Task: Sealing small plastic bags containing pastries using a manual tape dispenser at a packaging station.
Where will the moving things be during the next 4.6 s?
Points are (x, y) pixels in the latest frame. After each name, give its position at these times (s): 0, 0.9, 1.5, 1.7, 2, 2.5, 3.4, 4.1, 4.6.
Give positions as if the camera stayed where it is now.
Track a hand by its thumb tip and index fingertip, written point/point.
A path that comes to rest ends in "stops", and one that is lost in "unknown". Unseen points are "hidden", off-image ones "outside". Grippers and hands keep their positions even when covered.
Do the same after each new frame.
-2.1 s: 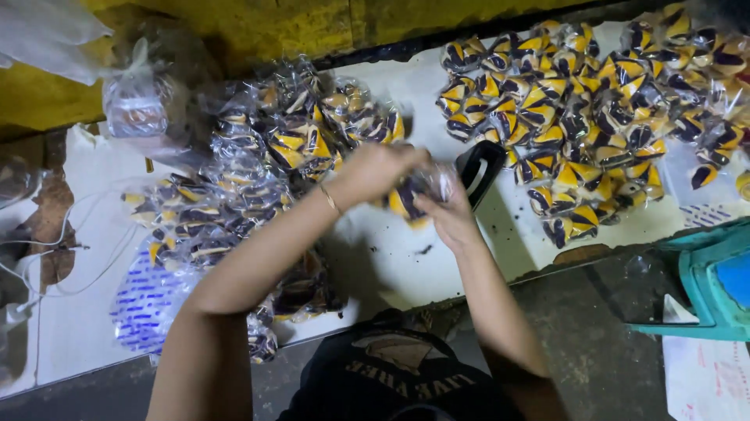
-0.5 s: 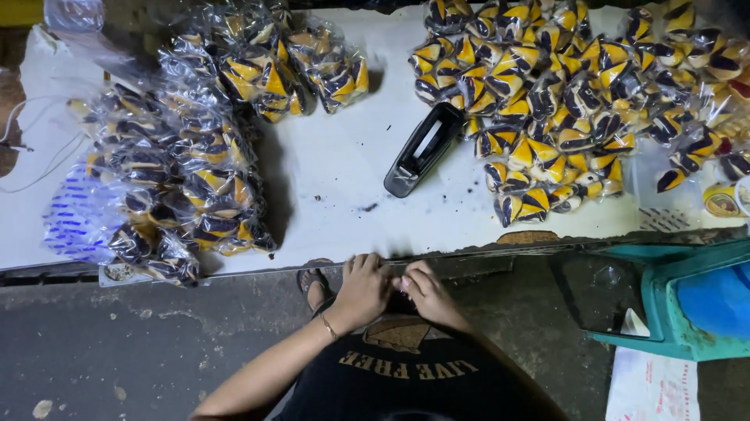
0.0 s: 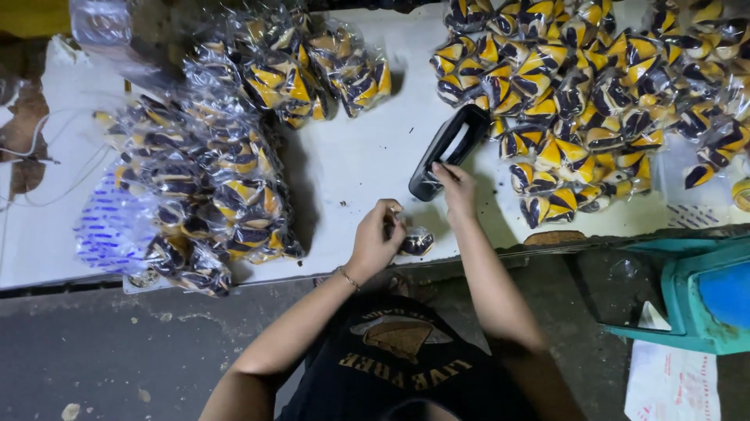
small clear bag of yellow and purple pastries: (414, 241) (419, 203) hidden hidden hidden hidden hidden hidden hidden
small clear bag of yellow and purple pastries: (364, 84) (364, 84) (427, 151) (432, 222) (420, 290) (421, 298) (367, 284) (407, 241) (449, 239)
left hand: (400, 226)/(399, 211) (367, 125)/(352, 111) (402, 109)/(406, 111) (427, 189)/(424, 184) (430, 267)/(428, 265) (424, 295)/(426, 293) (364, 269)/(361, 270) (399, 222)/(395, 215) (444, 235)/(438, 236)
right hand: (435, 165)/(439, 168) (415, 208)/(442, 185) (459, 162)/(484, 112) (433, 215)/(436, 208) (423, 264)/(426, 262) (420, 271)/(425, 248) (374, 267)/(379, 276) (424, 191)/(430, 188) (447, 216)/(467, 202)

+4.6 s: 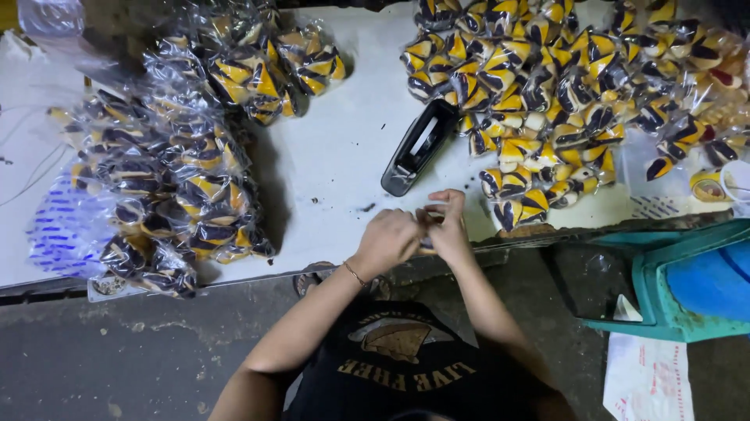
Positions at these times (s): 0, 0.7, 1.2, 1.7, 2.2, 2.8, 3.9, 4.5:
small clear bag of yellow and purple pastries: (321, 69) (311, 65) (371, 149) (338, 259) (403, 285) (399, 302) (363, 226) (332, 203)
left hand: (419, 230)/(413, 231) (317, 52)/(280, 55) (358, 117)/(359, 110) (360, 230)/(341, 236) (404, 286)/(404, 284) (394, 297)/(388, 290) (348, 204)/(345, 190) (322, 179)/(321, 163)
right hand: (422, 211)/(441, 196) (470, 107)/(476, 103) (374, 172)/(397, 142) (345, 256)/(346, 254) (404, 267)/(409, 249) (402, 292)/(399, 291) (370, 208)/(374, 208) (333, 199)/(333, 190)

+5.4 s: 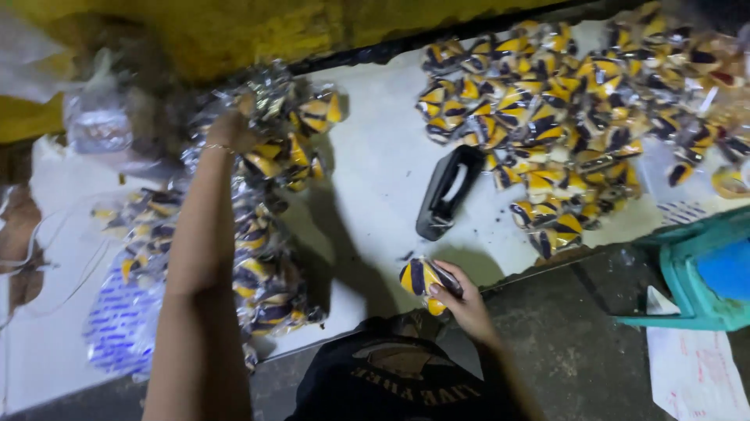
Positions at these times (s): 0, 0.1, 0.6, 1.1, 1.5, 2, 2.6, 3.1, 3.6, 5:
small clear bag of yellow and purple pastries: (427, 284) (452, 270) hidden hidden hidden hidden hidden hidden hidden hidden
small clear bag of yellow and purple pastries: (262, 152) (262, 155) (426, 228) (454, 325) (454, 345) (418, 344) (415, 319) (434, 288) (479, 287) (483, 211)
small clear bag of yellow and purple pastries: (301, 167) (301, 167) (301, 167) (301, 167) (301, 167) (301, 167) (301, 167) (301, 167) (301, 167) (372, 316)
left hand: (264, 143)/(243, 122) (268, 141)/(245, 126) (410, 209)/(404, 199) (462, 300)/(459, 295) (469, 345)/(465, 339) (424, 339)/(423, 330) (406, 303)/(404, 290) (424, 272)/(421, 258) (478, 282)/(479, 288) (382, 308)/(385, 283)
right hand: (434, 286)/(440, 259) (463, 267)/(467, 243) (496, 166)/(509, 146) (465, 324)/(462, 322) (467, 322)/(458, 312) (428, 333)/(424, 324) (420, 284)/(435, 279) (440, 241)/(442, 240) (481, 268)/(490, 250) (378, 324)/(374, 319)

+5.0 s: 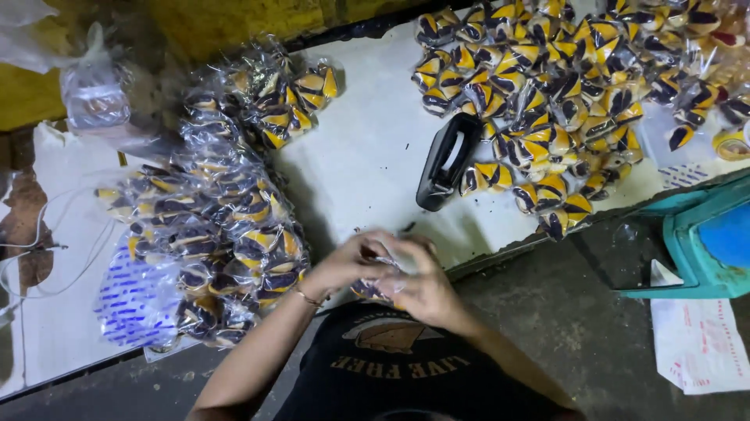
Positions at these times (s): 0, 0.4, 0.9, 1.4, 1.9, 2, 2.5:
small clear bag of yellow and purple pastries: (381, 281) (411, 303) (459, 311) (458, 319) (448, 299) (442, 290) (438, 255)
left hand: (391, 268)/(392, 245) (418, 300)/(413, 296) (462, 312)/(471, 306) (462, 316)/(457, 316) (435, 292)/(427, 272) (426, 283)/(420, 263) (421, 239)/(420, 221)
right hand: (387, 287)/(383, 282) (417, 293)/(415, 290) (463, 292)/(459, 276) (459, 306)/(454, 304) (444, 247)/(459, 236) (446, 201)/(454, 193) (444, 228)/(444, 227)

